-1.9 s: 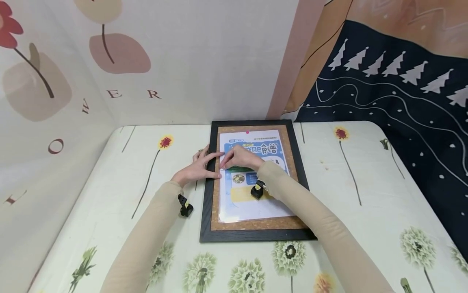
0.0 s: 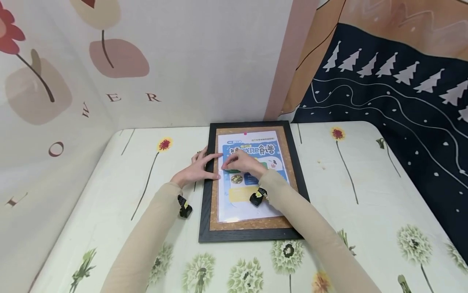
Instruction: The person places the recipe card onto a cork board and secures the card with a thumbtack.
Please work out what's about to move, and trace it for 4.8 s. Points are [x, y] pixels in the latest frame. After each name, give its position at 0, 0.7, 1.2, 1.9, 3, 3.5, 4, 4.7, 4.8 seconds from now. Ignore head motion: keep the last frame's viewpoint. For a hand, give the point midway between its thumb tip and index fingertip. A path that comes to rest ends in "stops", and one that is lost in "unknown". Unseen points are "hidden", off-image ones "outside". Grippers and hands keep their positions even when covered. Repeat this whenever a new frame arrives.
right hand: [217, 168] [232, 165] [247, 164] [264, 166] [293, 163] [309, 160] [317, 163] [318, 166] [318, 166]

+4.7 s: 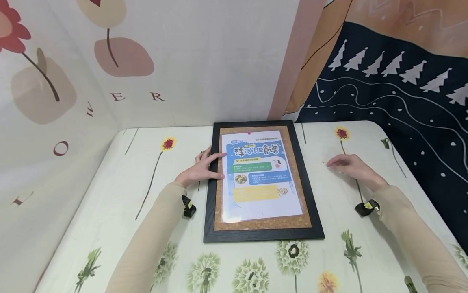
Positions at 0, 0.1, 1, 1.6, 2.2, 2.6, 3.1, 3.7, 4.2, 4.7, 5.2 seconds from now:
pink thumbtack: hidden hidden hidden hidden hidden hidden [314, 167] [306, 162] [296, 160] [283, 168] [277, 177]
right hand: [323, 166] [323, 166] [324, 166] [321, 166] [319, 167] [316, 168] [310, 167] [301, 163] [289, 161] [279, 170] [272, 179]

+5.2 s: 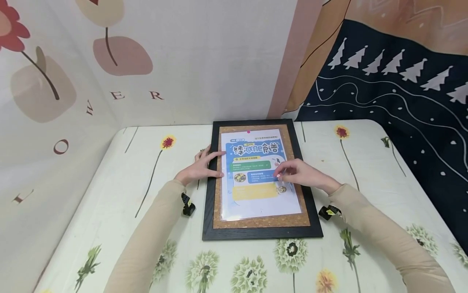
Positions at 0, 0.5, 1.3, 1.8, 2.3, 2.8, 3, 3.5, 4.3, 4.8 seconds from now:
pink thumbtack: [276, 176] [270, 184] [262, 203] [259, 206] [259, 207] stops
right hand: [271, 178] [266, 187] [257, 204] [254, 209] stops

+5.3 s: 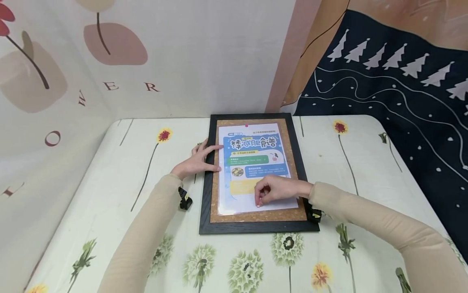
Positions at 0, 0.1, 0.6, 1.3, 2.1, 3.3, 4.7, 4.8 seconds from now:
right hand: [252, 207] [252, 207] [253, 207] [252, 207] [253, 201] [280, 183] [308, 155] [310, 154]

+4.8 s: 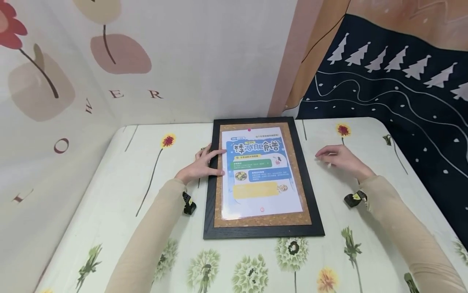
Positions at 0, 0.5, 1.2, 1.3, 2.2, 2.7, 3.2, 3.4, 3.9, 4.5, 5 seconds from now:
yellow thumbtack: hidden [323, 160] [322, 159] [323, 158] [319, 156] [317, 152] [315, 152] [314, 152] [307, 153] [300, 156] [295, 158]
right hand: [313, 157] [320, 150] [318, 155] [317, 155] [314, 154] [315, 150] [312, 152] [310, 152] [302, 153] [295, 156] [289, 158]

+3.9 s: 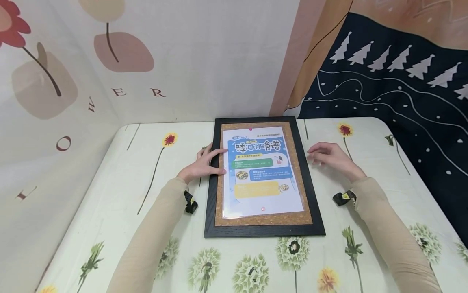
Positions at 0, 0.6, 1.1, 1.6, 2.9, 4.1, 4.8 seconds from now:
yellow thumbtack: [309, 153] [302, 156] [296, 158] [293, 160] [290, 166] [289, 164] [290, 161]
right hand: [304, 153] [297, 155] [291, 158] [287, 160] [285, 166] [283, 162] [283, 159]

